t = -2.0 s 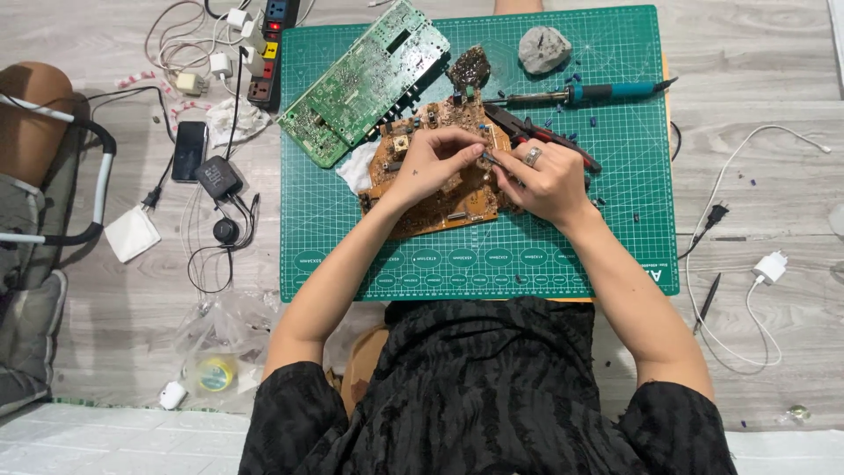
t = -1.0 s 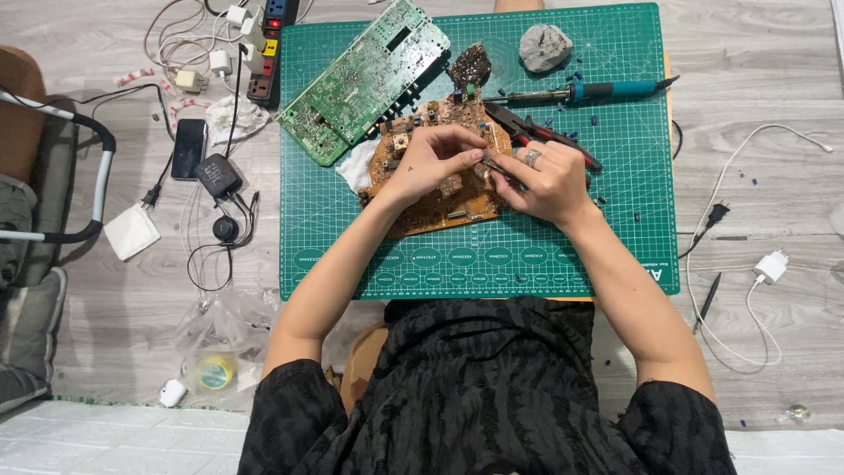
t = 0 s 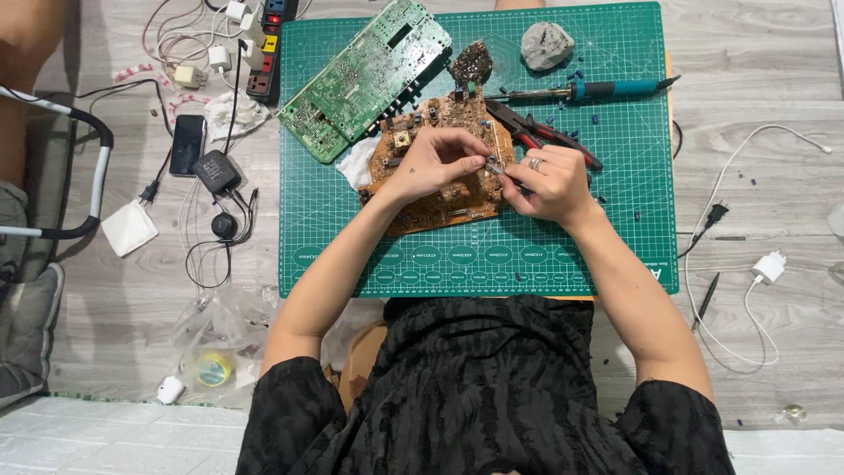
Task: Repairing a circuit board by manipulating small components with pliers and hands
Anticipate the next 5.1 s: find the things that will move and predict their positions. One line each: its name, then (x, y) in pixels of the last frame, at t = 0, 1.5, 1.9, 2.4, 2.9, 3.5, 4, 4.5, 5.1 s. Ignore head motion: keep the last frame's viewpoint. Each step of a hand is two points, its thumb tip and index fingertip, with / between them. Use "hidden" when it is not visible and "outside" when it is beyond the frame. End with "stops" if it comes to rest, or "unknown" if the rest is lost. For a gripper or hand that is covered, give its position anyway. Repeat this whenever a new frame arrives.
right hand: (503, 172)/(510, 175) (508, 157)/(499, 151) (501, 157)/(497, 152) (502, 158)/(499, 154) (501, 165)/(499, 152) (498, 165)/(496, 151) (501, 175)/(498, 158) (504, 164)/(497, 150) (500, 170)/(505, 164)

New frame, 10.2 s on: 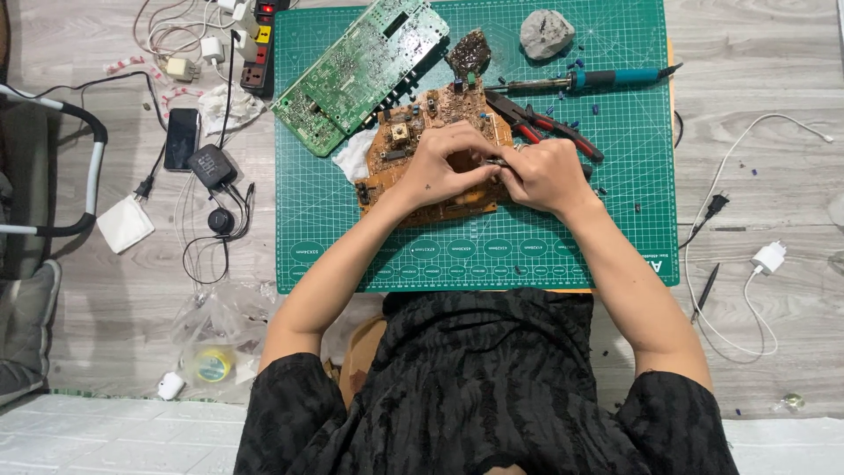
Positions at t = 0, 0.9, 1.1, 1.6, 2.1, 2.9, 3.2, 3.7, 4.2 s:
small dark electronic component: (497, 162) (497, 159) (497, 159) (496, 164) (497, 159) (528, 171) (565, 186) (542, 172) (517, 168)
left hand: (497, 167)/(499, 156) (495, 163)/(492, 149) (494, 161)/(491, 148) (493, 170)/(496, 158) (494, 167)/(493, 151) (515, 175)/(517, 164) (548, 196)/(547, 187) (524, 183)/(524, 174) (506, 183)/(503, 175)
right hand: (498, 165)/(504, 154) (501, 161)/(504, 155) (501, 162)/(504, 156) (497, 165)/(502, 154) (497, 161)/(503, 157) (537, 168)/(523, 146) (572, 184)/(568, 165) (548, 166)/(546, 153) (521, 159)/(520, 148)

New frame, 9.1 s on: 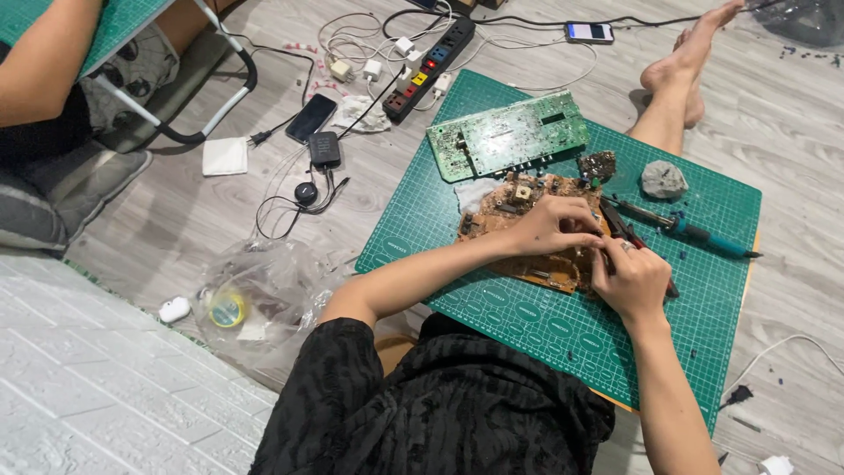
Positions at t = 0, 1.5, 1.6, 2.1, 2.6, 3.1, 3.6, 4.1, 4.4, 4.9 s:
left hand: (599, 245)/(597, 233) (608, 240)/(607, 227) (607, 242)/(607, 226) (590, 240)/(600, 231) (597, 240)/(604, 231) (598, 239)/(604, 229) (597, 236)/(602, 226) (596, 225)/(600, 219) (590, 220)/(600, 216) (588, 237)/(600, 223)

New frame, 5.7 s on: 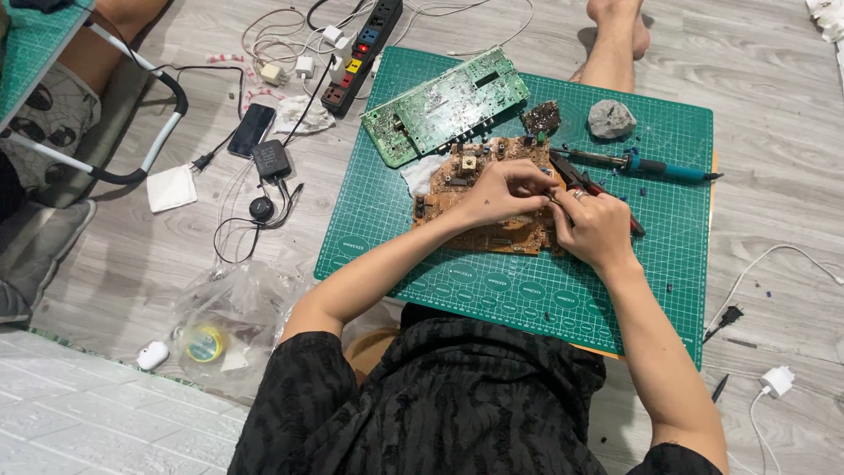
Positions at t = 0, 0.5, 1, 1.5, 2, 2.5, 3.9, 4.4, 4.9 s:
left hand: (544, 201)/(555, 183) (550, 197)/(551, 182) (549, 203)/(557, 187) (551, 201)/(550, 184) (545, 203)/(550, 192) (546, 203)/(550, 191) (543, 202)/(548, 186) (546, 208)/(544, 196) (546, 206)/(551, 193)

